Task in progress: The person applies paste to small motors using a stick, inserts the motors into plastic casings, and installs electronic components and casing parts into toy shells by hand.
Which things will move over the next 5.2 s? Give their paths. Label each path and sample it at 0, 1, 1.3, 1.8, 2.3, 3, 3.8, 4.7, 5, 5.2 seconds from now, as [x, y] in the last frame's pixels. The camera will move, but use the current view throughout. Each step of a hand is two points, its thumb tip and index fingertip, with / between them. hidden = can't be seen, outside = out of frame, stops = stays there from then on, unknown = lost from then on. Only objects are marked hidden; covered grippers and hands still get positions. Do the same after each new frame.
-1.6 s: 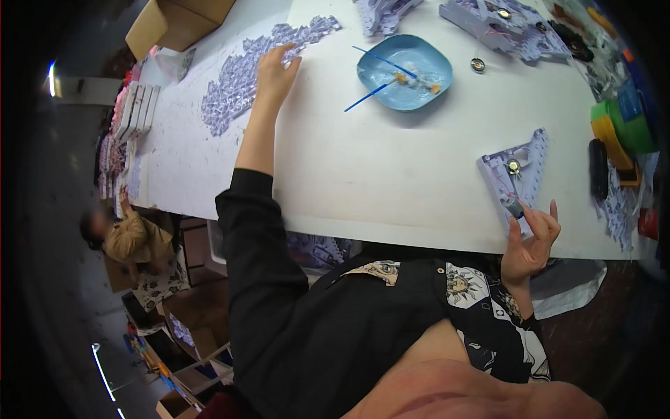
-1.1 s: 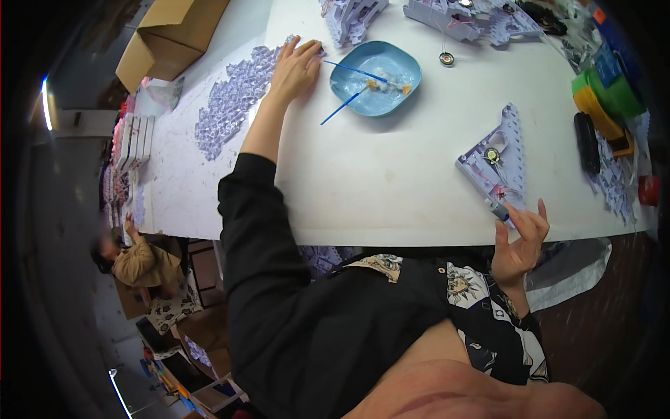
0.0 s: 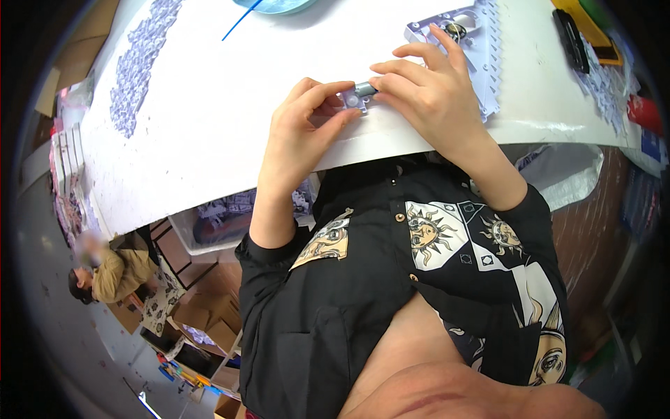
blue paste stick with yellow tip: [241, 20] outside outside [268, 57] [312, 107] [335, 124] [234, 5] stops
left hand: [353, 113]/[350, 83] outside outside [212, 66]/[243, 58] [298, 107]/[305, 107] [325, 132]/[336, 125] [219, 79]/[187, 71] [233, 123]/[180, 117] [210, 115]/[179, 104] [190, 125]/[164, 117]
right hand: [381, 95]/[378, 81] [372, 103]/[367, 92] [376, 103]/[368, 93] [373, 96]/[369, 84] [376, 96]/[375, 88] [372, 97]/[372, 90] [448, 93]/[450, 76] [578, 92]/[596, 96] [562, 140]/[557, 144] [497, 123]/[512, 117]

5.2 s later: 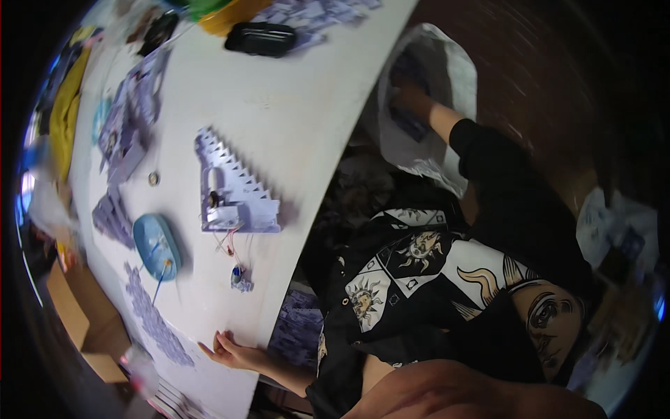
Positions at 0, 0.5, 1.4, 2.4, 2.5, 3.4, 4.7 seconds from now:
handful of lavender plastic parts: hidden hidden hidden [447, 97] [451, 86] [229, 60] hidden
left hand: [216, 335]/[199, 340] [219, 326]/[202, 326] [221, 321]/[204, 318] [219, 330]/[208, 326] [220, 332]/[209, 328] [233, 334]/[220, 331] [247, 300]/[231, 290]
right hand: [388, 100]/[392, 81] [428, 83]/[441, 70] [417, 81]/[419, 62] [436, 102]/[445, 82] [445, 96]/[452, 73] [220, 53]/[196, 27] [278, 280]/[257, 274]

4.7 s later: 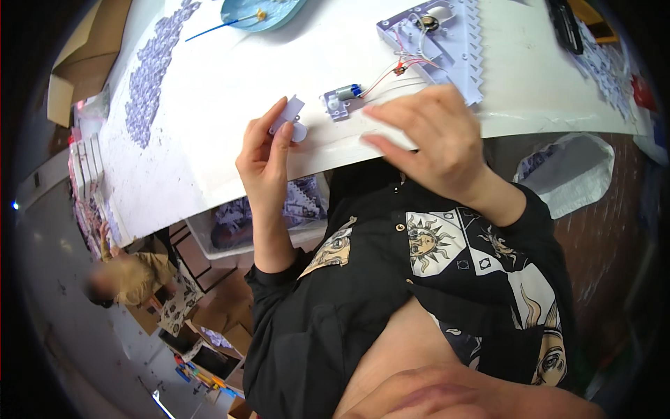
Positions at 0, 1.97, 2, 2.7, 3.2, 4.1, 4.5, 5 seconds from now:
small silver motor with blue cap: [348, 92] [360, 86] [360, 85] [359, 85] [358, 82] hidden hidden [401, 10]
small lavender motor casing base: [335, 106] [335, 106] [335, 106] [335, 103] [338, 100] [330, 90] [329, 82] [384, 16]
small lavender motor casing cover: [290, 119] [315, 106] [315, 105] [309, 105] [315, 106] [321, 86] [321, 78] [365, 4]
left hand: [290, 126]/[283, 100] [312, 125]/[309, 94] [313, 125]/[310, 94] [307, 127]/[303, 98] [317, 125]/[319, 95] [318, 104]/[314, 77] [322, 93]/[319, 72] [369, 29]/outside
right hand: [373, 138]/[373, 110] [393, 94]/[401, 94] [393, 94]/[402, 95] [393, 91]/[399, 92] [392, 93]/[397, 91] [357, 77]/[355, 70] [357, 69]/[356, 66] [431, 71]/[444, 19]

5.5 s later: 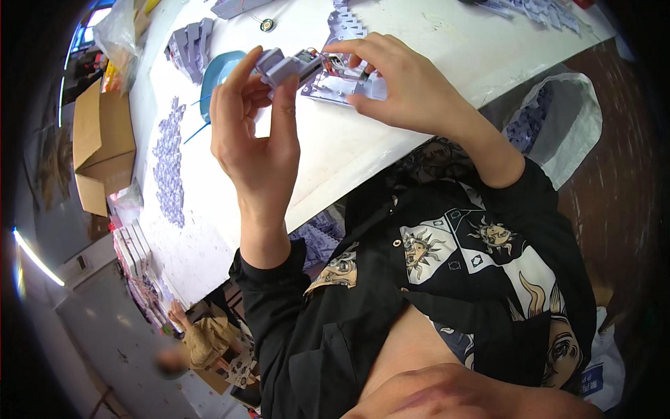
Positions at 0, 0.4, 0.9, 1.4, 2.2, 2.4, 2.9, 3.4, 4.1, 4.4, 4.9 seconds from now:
lavender serrated toy shell with wiring: [343, 75] [354, 79] [348, 80] [347, 74] [219, 210] [192, 261] [189, 263] stops
small lavender motor casing base: [293, 75] [341, 90] [342, 102] [333, 92] hidden hidden hidden hidden hidden hidden hidden
small lavender motor casing cover: [277, 67] [335, 82] [338, 97] [327, 87] hidden hidden hidden hidden hidden hidden hidden
lavender serrated toy shell with wiring: hidden hidden hidden hidden hidden hidden hidden hidden outside outside [327, 100]
left hand: [291, 81]/[260, 51] [342, 92]/[325, 60] [346, 109]/[337, 82] [346, 118]/[304, 85] [256, 252]/[243, 250] [220, 282]/[214, 282] [201, 275]/[191, 281] [251, 199]/[221, 195] [289, 171]/[259, 158] [292, 147]/[266, 129] [272, 135]/[256, 119]
right hand: [353, 86]/[336, 63] [351, 60]/[344, 52] [359, 78]/[350, 68] [378, 71]/[369, 49] [445, 37]/[436, 13] [434, 40]/[424, 19] [419, 37]/[410, 23] outside outside outside [390, 87]/[352, 86]

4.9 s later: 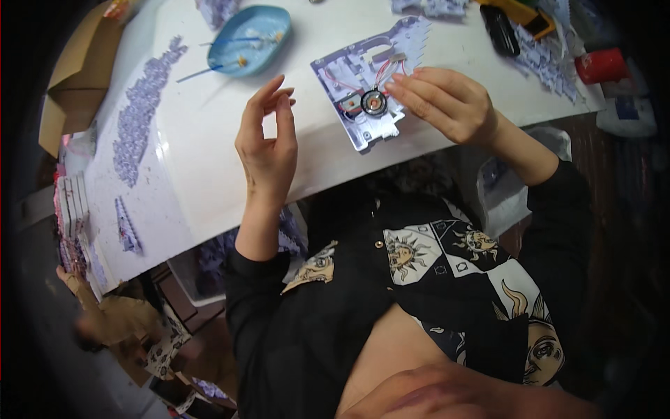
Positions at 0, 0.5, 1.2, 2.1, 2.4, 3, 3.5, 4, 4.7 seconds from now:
small silver motor with blue cap: [352, 104] [355, 131] [351, 125] [352, 120] [339, 134] [344, 136] [351, 153] [356, 129] [356, 136]
small round black speaker: [374, 103] [376, 133] [382, 100] [371, 92] [371, 92] [371, 92] [371, 92] [371, 92] [401, 99]
left hand: [285, 101]/[278, 79] [346, 143]/[345, 129] [347, 116]/[348, 106] [357, 141]/[351, 103] [334, 139]/[341, 121] [336, 140]/[342, 121] [339, 161]/[339, 127] [236, 13]/[238, 8] outside
right hand: [416, 95]/[392, 81] [405, 142]/[397, 125] [386, 117]/[382, 99] [353, 134]/[362, 106] [357, 147]/[352, 123] [364, 144]/[352, 123] [369, 156]/[356, 142] [373, 139]/[362, 130] [374, 146]/[369, 136]

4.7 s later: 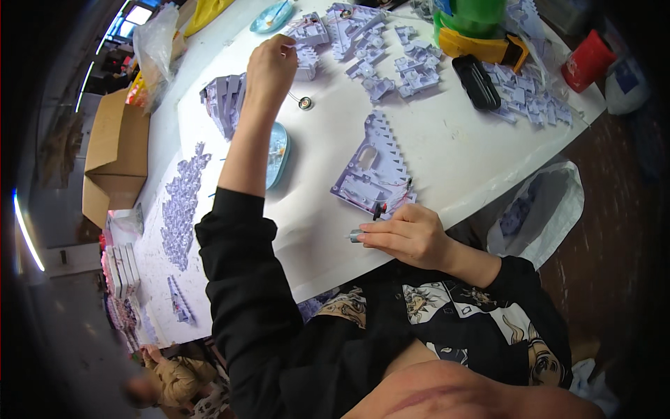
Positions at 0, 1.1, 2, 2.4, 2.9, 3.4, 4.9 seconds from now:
blue paste stick with yellow tip: [227, 193] [227, 193] [227, 193] [227, 193] [227, 193] [238, 179] [304, 269]
small silver motor with blue cap: [356, 237] [370, 226] [349, 233] [333, 236] stops
small round black speaker: [377, 211] [373, 210] [353, 212] [345, 213] [339, 211] stops
small lavender motor casing base: hidden hidden [293, 239] [326, 242] stops
left hand: [292, 49]/[293, 44] [194, 179]/[190, 173] [296, 252]/[291, 238] [335, 248]/[320, 236] [243, 214]/[231, 205] [235, 166]/[241, 166] [313, 268]/[314, 264]
right hand: [374, 241]/[366, 236] [382, 232]/[373, 225] [366, 237]/[353, 230] [350, 236]/[339, 229] [353, 233]/[346, 230] stops

